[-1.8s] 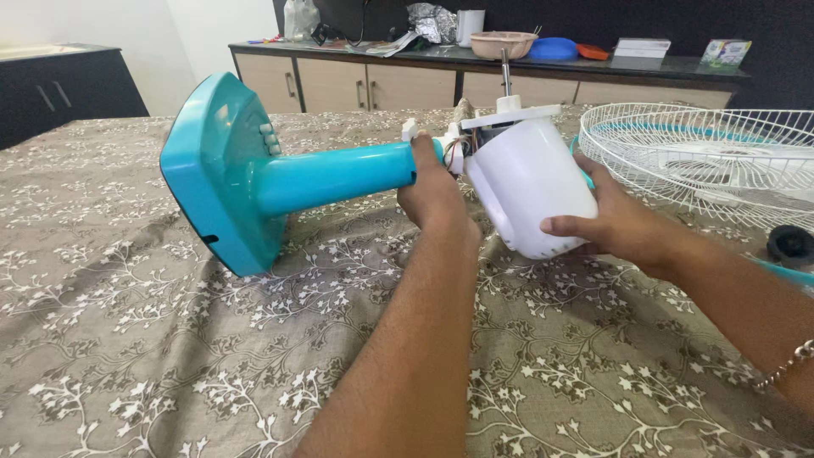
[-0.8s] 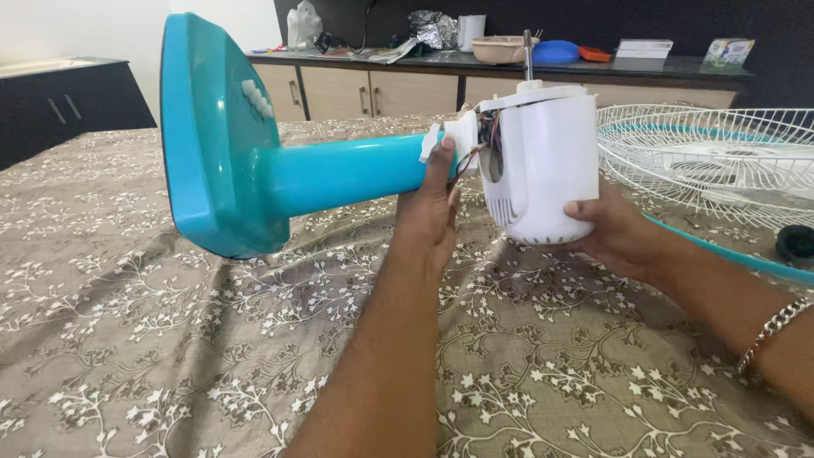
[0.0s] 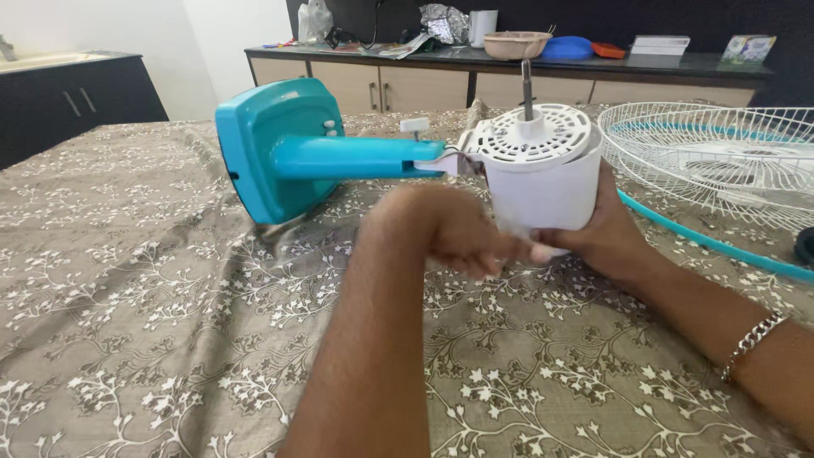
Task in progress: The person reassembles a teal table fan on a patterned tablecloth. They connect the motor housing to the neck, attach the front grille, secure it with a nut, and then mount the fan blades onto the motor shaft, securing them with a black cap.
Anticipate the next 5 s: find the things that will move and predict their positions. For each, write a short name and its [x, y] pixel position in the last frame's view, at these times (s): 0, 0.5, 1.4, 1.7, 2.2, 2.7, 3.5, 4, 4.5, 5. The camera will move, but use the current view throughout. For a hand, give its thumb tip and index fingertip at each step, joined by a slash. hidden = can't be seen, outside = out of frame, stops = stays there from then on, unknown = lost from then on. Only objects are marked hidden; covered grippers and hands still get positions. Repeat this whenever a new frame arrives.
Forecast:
teal table fan body: [337, 158] [321, 175] [317, 185] [313, 197] [305, 197] [300, 204] [302, 207] [306, 215] [313, 221] [303, 223]
white motor housing: [541, 178] [545, 189] [541, 178] [541, 185] [534, 200] [536, 184] [532, 197] [546, 192] stops
left hand: [543, 260]/[483, 274] [526, 207]/[521, 105] [546, 178]/[519, 97] [557, 188]/[519, 86] [547, 203]/[521, 104] [547, 175]/[504, 67] [556, 211]/[518, 105] [511, 201]/[490, 146] [528, 190]/[488, 144] [505, 133]/[504, 134]
right hand: [537, 237]/[577, 150] [536, 247]/[568, 159] [527, 241]/[581, 140] [529, 238]/[565, 146] [533, 248]/[560, 160] [529, 248]/[576, 147] [519, 237]/[555, 149] [538, 232]/[540, 178] [545, 224]/[546, 179] [544, 225]/[543, 183]

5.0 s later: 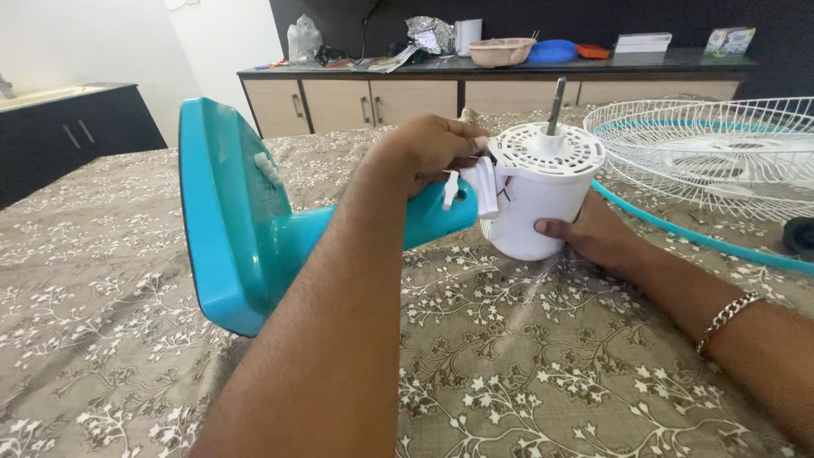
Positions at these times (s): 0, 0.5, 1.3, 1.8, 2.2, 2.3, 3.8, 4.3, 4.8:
teal table fan body: [303, 240] [303, 243] [329, 241] [332, 253] [319, 262] [322, 262] [326, 261] [318, 243] [310, 252]
left hand: [490, 143]/[490, 143] [482, 140]/[465, 148] [513, 181]/[496, 172] [528, 179]/[508, 159] [491, 231]/[493, 153] [490, 222]/[486, 144] [501, 187]/[530, 104] [525, 205]/[508, 126] [562, 151]/[496, 137]
right hand: [534, 227]/[532, 187] [533, 227]/[530, 187] [531, 225]/[573, 152] [514, 220]/[607, 140] [515, 199]/[584, 146] [506, 199]/[559, 145] [534, 168]/[585, 148] [539, 165]/[590, 137] [512, 208]/[581, 139]

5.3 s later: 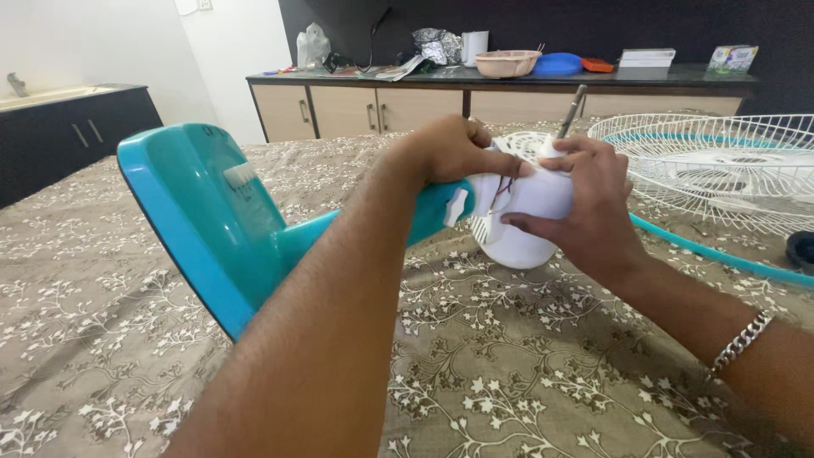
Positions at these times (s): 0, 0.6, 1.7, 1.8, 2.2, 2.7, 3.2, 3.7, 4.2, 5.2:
teal table fan body: [295, 248] [300, 260] [309, 266] [309, 266] [314, 269] [319, 269] [319, 262] [316, 262] [310, 270] [339, 234]
white motor housing: [529, 204] [529, 202] [520, 205] [517, 203] [522, 208] [534, 205] [529, 204] [523, 206] [513, 206] [545, 183]
left hand: [519, 178]/[487, 159] [543, 182]/[486, 141] [538, 189]/[466, 126] [538, 187]/[461, 124] [545, 197]/[483, 161] [576, 185]/[510, 161] [570, 191]/[498, 132] [553, 192]/[504, 111] [550, 197]/[472, 121] [530, 234]/[532, 118]
right hand: [509, 227]/[550, 166] [528, 221]/[535, 191] [516, 223]/[556, 135] [510, 229]/[558, 127] [514, 236]/[569, 140] [510, 243]/[544, 179] [507, 245]/[545, 174] [601, 178]/[584, 172] [506, 255]/[559, 162] [506, 232]/[568, 150]

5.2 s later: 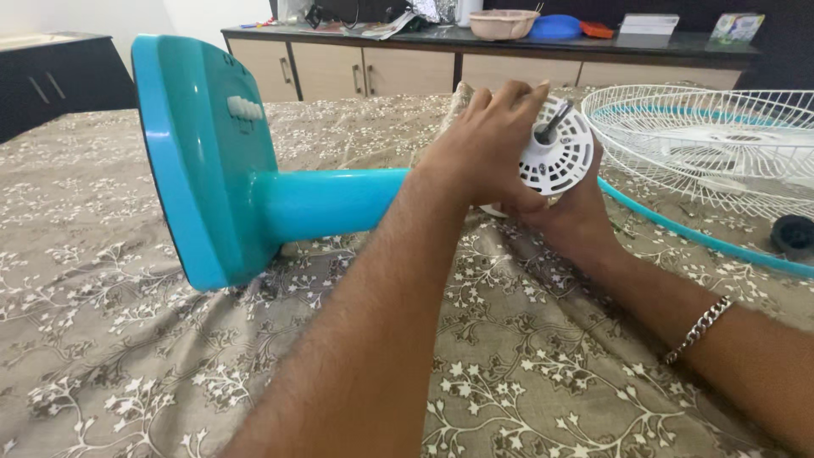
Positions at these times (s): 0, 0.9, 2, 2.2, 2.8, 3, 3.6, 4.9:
teal table fan body: [324, 204] [311, 223] [307, 189] [308, 180] [315, 180] [314, 178] [315, 177] [325, 175]
white motor housing: [547, 155] [538, 158] [536, 157] [538, 147] [537, 149] [535, 144] [534, 146] [527, 149]
white wire fan grille with open hub: [703, 148] [703, 148] [703, 148] [703, 148] [703, 148] [703, 148] [703, 148] [645, 7]
left hand: [527, 209]/[537, 82] [337, 175]/[365, 206] [494, 192]/[461, 134] [511, 209]/[484, 107] [549, 214]/[474, 111] [548, 213]/[476, 112] [534, 211]/[494, 116] [509, 207]/[495, 126]
right hand: [502, 206]/[573, 120] [505, 210]/[574, 133] [503, 210]/[571, 124] [507, 200]/[577, 122] [516, 207]/[572, 119] [525, 208]/[563, 119] [645, 107]/[650, 96] [666, 48]/[690, 8]

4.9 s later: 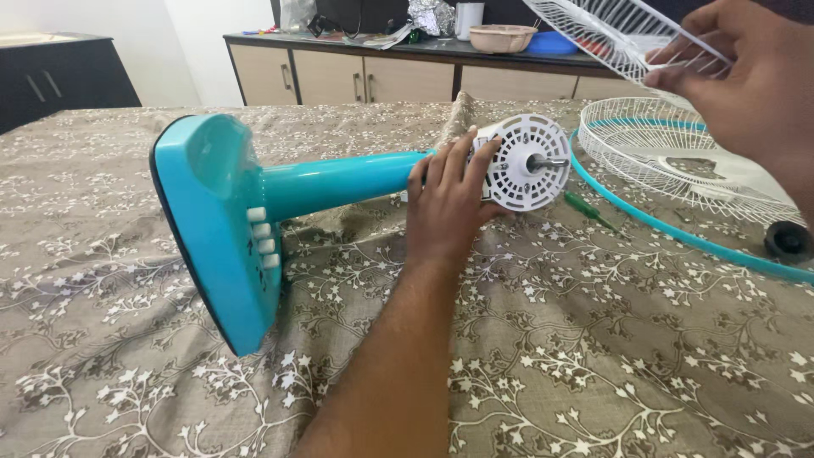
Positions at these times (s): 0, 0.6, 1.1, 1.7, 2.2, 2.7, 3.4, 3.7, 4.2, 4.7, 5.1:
teal table fan body: [324, 182] [310, 176] [307, 168] [301, 177] [305, 174] [228, 187] [269, 183] [268, 181] [273, 183] [303, 180] [301, 178]
white motor housing: [523, 162] [494, 137] [476, 142] [491, 148] [500, 144] [502, 147] [499, 140] [498, 139] [499, 141] [505, 145] [517, 146]
white wire fan grille with open hub: [636, 32] [607, 35] [511, 54] [501, 125] [524, 147] [523, 147] [514, 137] [513, 135] [515, 137] stops
left hand: [504, 218]/[492, 139] [497, 174]/[444, 99] [475, 149]/[440, 112] [465, 159]/[447, 115] [478, 174]/[463, 115] [362, 70]/[363, 62] [336, 139]/[323, 90] [335, 144]/[316, 100] [341, 128]/[325, 91] [468, 147]/[473, 102] [523, 126]/[510, 119]
right hand: [655, 70]/[677, 34] [646, 110]/[664, 87] [658, 167]/[659, 139] [617, 175]/[595, 140] [539, 123]/[526, 107] [535, 125]/[525, 108] [532, 113]/[522, 95] [535, 113]/[524, 96] [534, 116]/[522, 100] [537, 117]/[526, 105] [546, 118]/[554, 84]

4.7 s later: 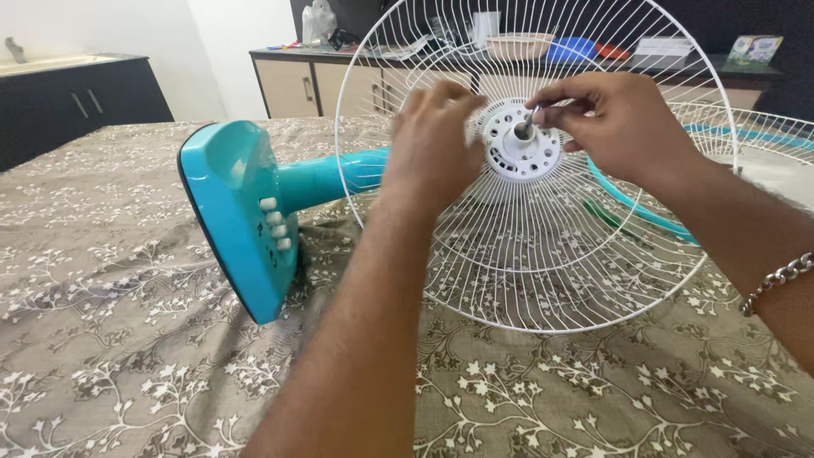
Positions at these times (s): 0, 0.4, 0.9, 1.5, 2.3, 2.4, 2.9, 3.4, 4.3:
white motor housing: [515, 144] [527, 145] [533, 139] [539, 142] [540, 142] [539, 141] [537, 145] [544, 146] [535, 149]
white plastic lock nut: hidden hidden hidden hidden hidden hidden [720, 140] [716, 43] [537, 115]
left hand: [478, 147]/[483, 102] [533, 125]/[519, 118] [535, 115]/[524, 118] [531, 120]/[527, 119] [531, 119]/[529, 120] [530, 121]/[528, 121] [536, 125]/[532, 122] [544, 122]/[541, 120] [529, 127]/[520, 108]
right hand: [546, 116]/[535, 104] [555, 116]/[563, 82] [688, 117]/[693, 111] [709, 168]/[716, 184] [701, 189]/[718, 189] [702, 191]/[718, 187] [728, 113]/[713, 136] [754, 23]/[728, 37] [561, 87]/[558, 66]

